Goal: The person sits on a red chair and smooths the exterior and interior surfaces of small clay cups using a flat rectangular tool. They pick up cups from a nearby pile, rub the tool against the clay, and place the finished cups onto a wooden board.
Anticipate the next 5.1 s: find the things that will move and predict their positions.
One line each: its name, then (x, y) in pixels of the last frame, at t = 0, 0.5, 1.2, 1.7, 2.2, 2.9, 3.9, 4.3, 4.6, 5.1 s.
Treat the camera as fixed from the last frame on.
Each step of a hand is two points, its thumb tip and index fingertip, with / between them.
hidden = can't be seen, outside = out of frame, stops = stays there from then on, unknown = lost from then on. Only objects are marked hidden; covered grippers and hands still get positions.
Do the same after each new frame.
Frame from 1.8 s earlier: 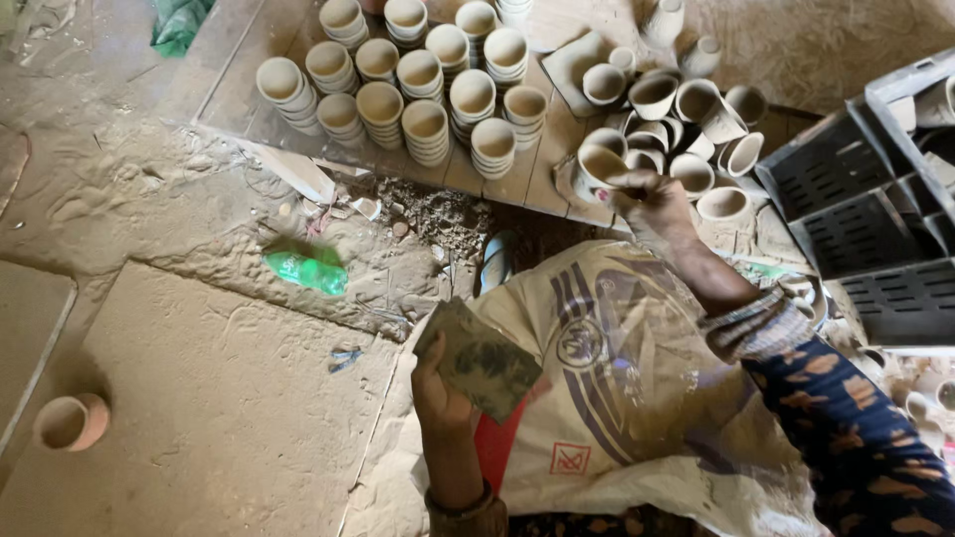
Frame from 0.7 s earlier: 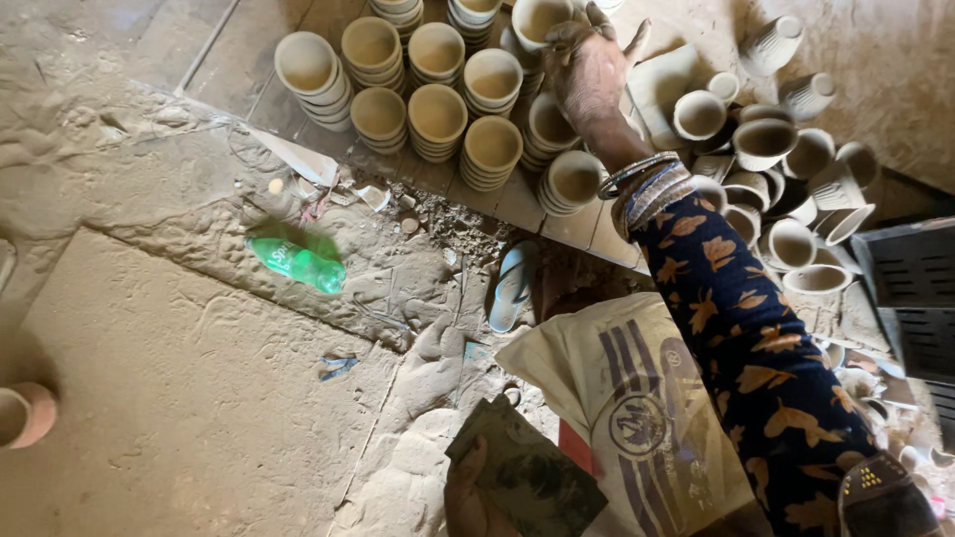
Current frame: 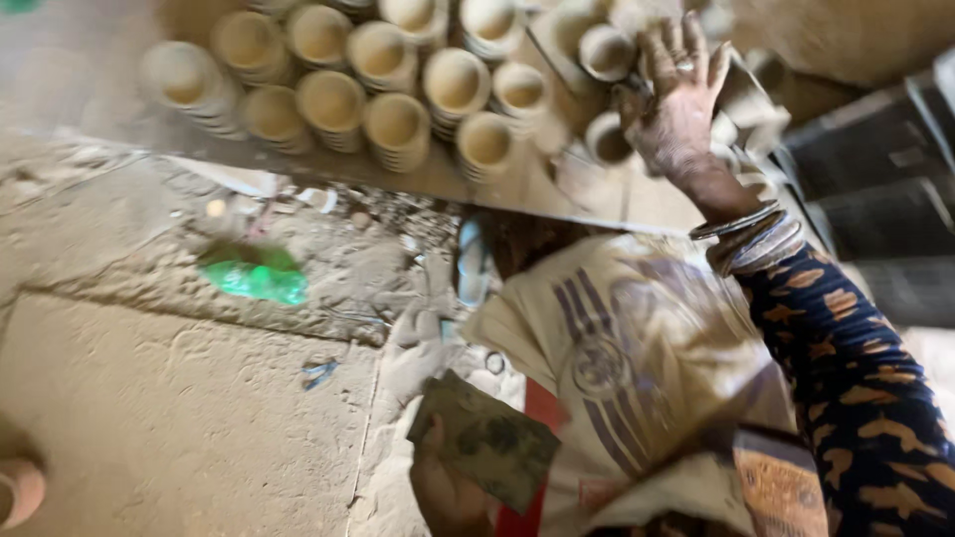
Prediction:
flat rectangular sanding sheet: (486, 440) (468, 430) (473, 418) (466, 400) (469, 402) (504, 392) (763, 409) (889, 505) (878, 485) (865, 463)
small clay cup: (740, 186) (740, 186) (777, 198) (809, 265) (820, 294) (831, 302) (783, 378) (842, 444) (871, 456) (886, 465)
left hand: (434, 423)/(444, 393) (424, 409)/(433, 382) (430, 396)/(439, 368) (432, 382)/(433, 351) (438, 386)/(441, 354) (468, 376)/(470, 338) (757, 415)/(767, 376) (886, 521)/(918, 482) (911, 528)/outside (898, 492)/(930, 465)
right hand: (622, 92)/(647, 28) (738, 207)/(752, 184) (835, 213)/(800, 189) (872, 291)/(833, 254) (859, 313)/(829, 276) (845, 346)/(851, 303) (796, 429)/(801, 411) (846, 495)/(851, 475) (862, 497)/(870, 484) (872, 493)/(887, 487)

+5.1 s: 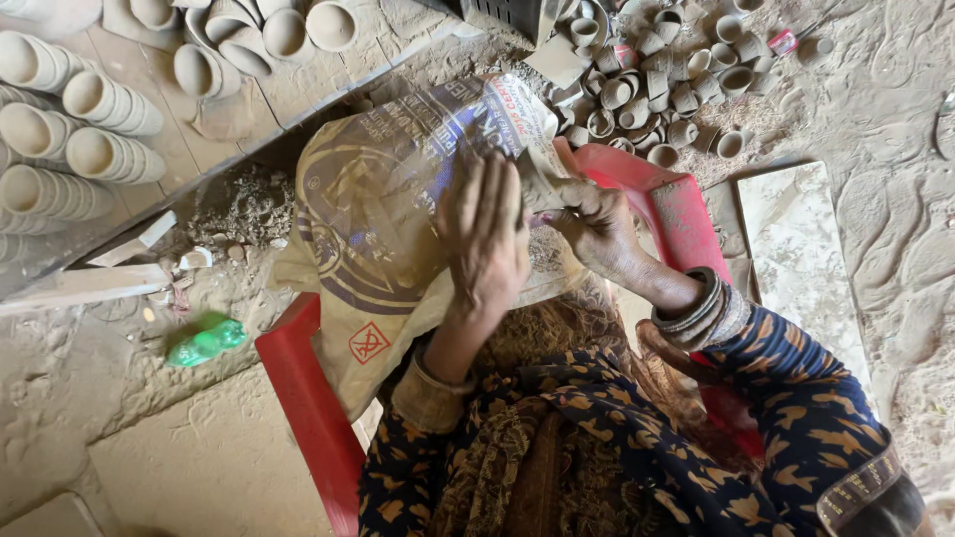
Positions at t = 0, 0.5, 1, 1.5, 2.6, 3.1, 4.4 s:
flat rectangular sanding sheet: (466, 201) (466, 209) (451, 222) (515, 228) (480, 206) (492, 252) (446, 235)
small clay cup: (543, 186) (536, 182) (562, 208) (567, 224) (560, 230) (579, 221) (533, 212)
left hand: (525, 205)/(510, 168) (521, 214)/(509, 182) (444, 245)/(452, 203) (575, 269)/(559, 235) (485, 221)/(483, 197) (573, 251)/(563, 212) (515, 245)/(500, 205)
right hand: (541, 217)/(533, 205) (538, 224)/(530, 212) (607, 179)/(586, 173) (619, 178)/(578, 210) (603, 172)/(575, 214) (606, 181)/(562, 209) (525, 240)/(510, 213)

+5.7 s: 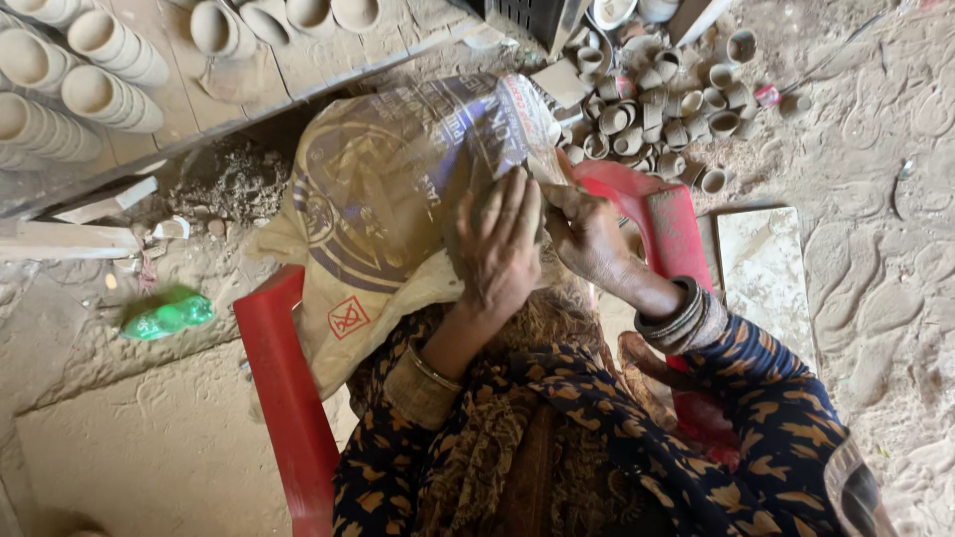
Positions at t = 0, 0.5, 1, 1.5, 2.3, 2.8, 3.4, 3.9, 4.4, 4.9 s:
flat rectangular sanding sheet: (475, 216) (474, 196) (465, 224) (474, 242) (436, 233) (478, 235) (446, 241) (451, 222) (479, 251) (481, 248)
small clay cup: (549, 194) (508, 220) (541, 209) (534, 210) (521, 210) (533, 193) (530, 189) (527, 203) (520, 204) (515, 260)
left hand: (531, 211)/(525, 182) (482, 199)/(502, 197) (534, 233)/(526, 192) (526, 216)/(523, 191) (415, 208)/(436, 194) (495, 250)/(485, 207) (517, 285)/(496, 233) (441, 238)/(441, 184) (448, 233)/(476, 214) (469, 257)/(451, 232)
right hand: (548, 218)/(531, 201) (528, 249)/(514, 232) (535, 229)/(522, 214) (538, 232)/(526, 214) (541, 243)/(531, 224) (545, 222)/(542, 211) (544, 218)/(537, 218) (557, 229)/(547, 210) (547, 228)/(540, 200) (539, 274)/(545, 221)

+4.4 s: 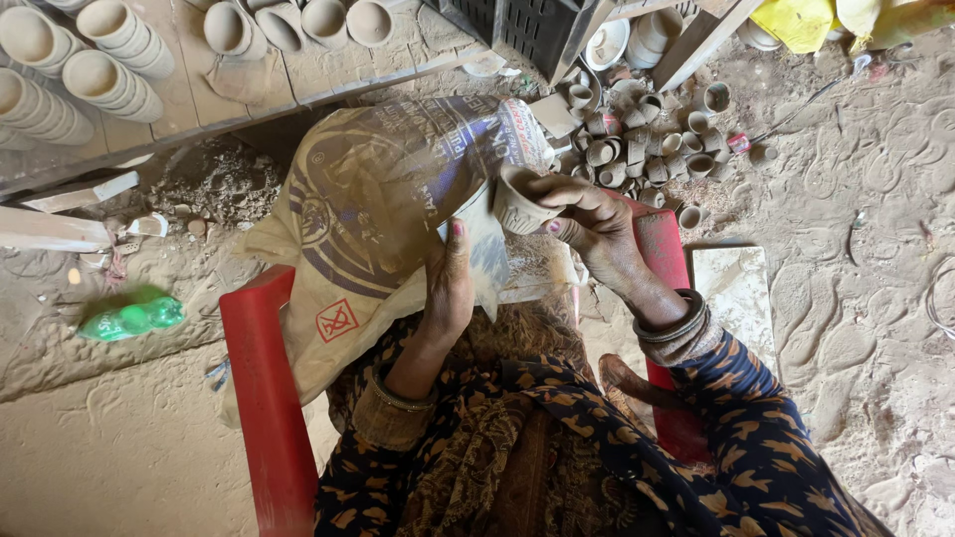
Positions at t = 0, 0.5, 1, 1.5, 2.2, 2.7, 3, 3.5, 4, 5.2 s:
flat rectangular sanding sheet: (480, 246) (481, 245) (482, 246) (471, 227) (135, 343) (197, 300) (193, 321) (198, 323) (200, 330) (195, 302)
small clay cup: (525, 201) (518, 254) (531, 243) (678, 120) hidden hidden hidden hidden hidden hidden
small clay cup: (369, 22) (369, 22) (369, 22) (369, 22) (369, 22) (369, 22) (369, 22) (382, 34) (380, 43) (460, 150)
left hand: (454, 225)/(478, 211) (468, 254)/(454, 227) (462, 251)/(451, 225) (413, 209)/(449, 185) (104, 292)/(122, 251) (132, 324)/(146, 287) (132, 344)/(145, 309) (130, 341)/(147, 314) (136, 342)/(159, 315) (125, 318)/(139, 279)
right hand: (550, 226)/(545, 198) (539, 271)/(551, 216) (538, 275)/(555, 205) (636, 125)/(723, 97) (539, 217)/(565, 155) (454, 108)/(460, 58) (397, 109)/(389, 59) (380, 47)/(395, 8) (417, 59)/(417, 39) (538, 137)/(479, 123)

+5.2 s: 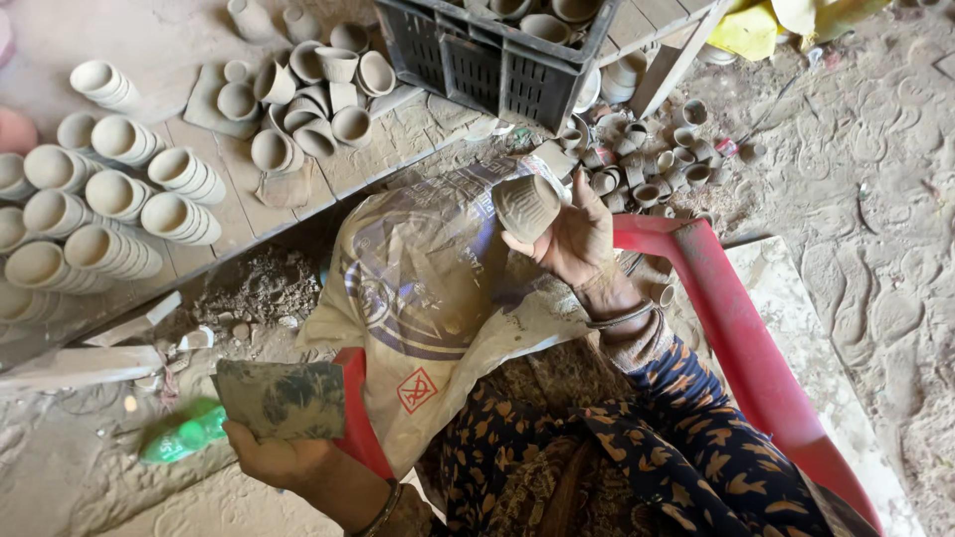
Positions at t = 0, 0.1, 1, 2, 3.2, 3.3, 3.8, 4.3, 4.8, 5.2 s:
flat rectangular sanding sheet: (282, 398) (286, 396) (339, 367) (624, 261) (582, 281) (559, 248) (578, 270) (595, 290) (611, 308) (605, 311)
small clay cup: (525, 206) (541, 211) (593, 234) hidden (573, 244) hidden hidden hidden hidden hidden
left hand: (224, 427)/(230, 385) (230, 422)/(235, 382) (275, 389)/(283, 343) (621, 224)/(591, 164) (553, 225)/(551, 191) (631, 277)/(621, 219) (619, 277)/(615, 215) (657, 292)/(668, 250) (573, 232)/(568, 199) (673, 345)/(688, 277)
right hand: (589, 179)/(527, 178) (596, 184)/(533, 181) (586, 198)/(547, 240) (558, 238)/(554, 243) (574, 236)/(545, 229) (579, 240)/(548, 239) (551, 276)/(556, 280) (586, 258)/(562, 257) (572, 267)/(565, 252) (585, 271)/(566, 291)

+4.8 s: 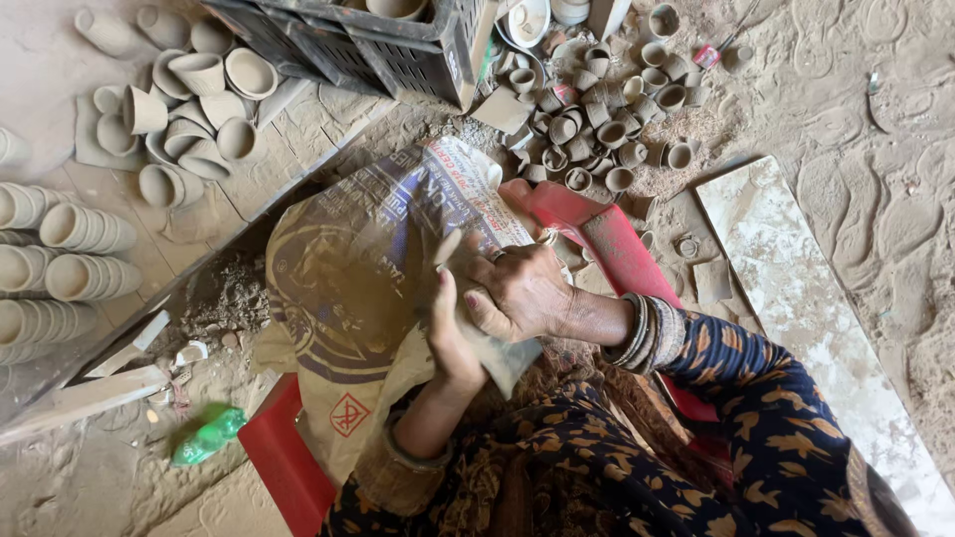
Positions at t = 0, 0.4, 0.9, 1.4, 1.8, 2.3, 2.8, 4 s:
flat rectangular sanding sheet: (504, 352) (500, 354) (494, 355) (493, 353) (492, 350) (491, 318) (489, 284) (485, 326)
left hand: (446, 279)/(451, 227) (559, 400)/(559, 331) (433, 280)/(455, 232) (534, 353)/(543, 310) (441, 263)/(464, 223) (533, 350)/(544, 299) (459, 246)/(456, 205) (449, 228)/(458, 196)
right hand: (475, 295)/(474, 272) (482, 306)/(475, 320) (472, 305)/(471, 281) (492, 298)/(479, 314) (477, 302)/(472, 280) (489, 290)/(476, 276) (503, 303)/(487, 265) (495, 304)/(493, 290)

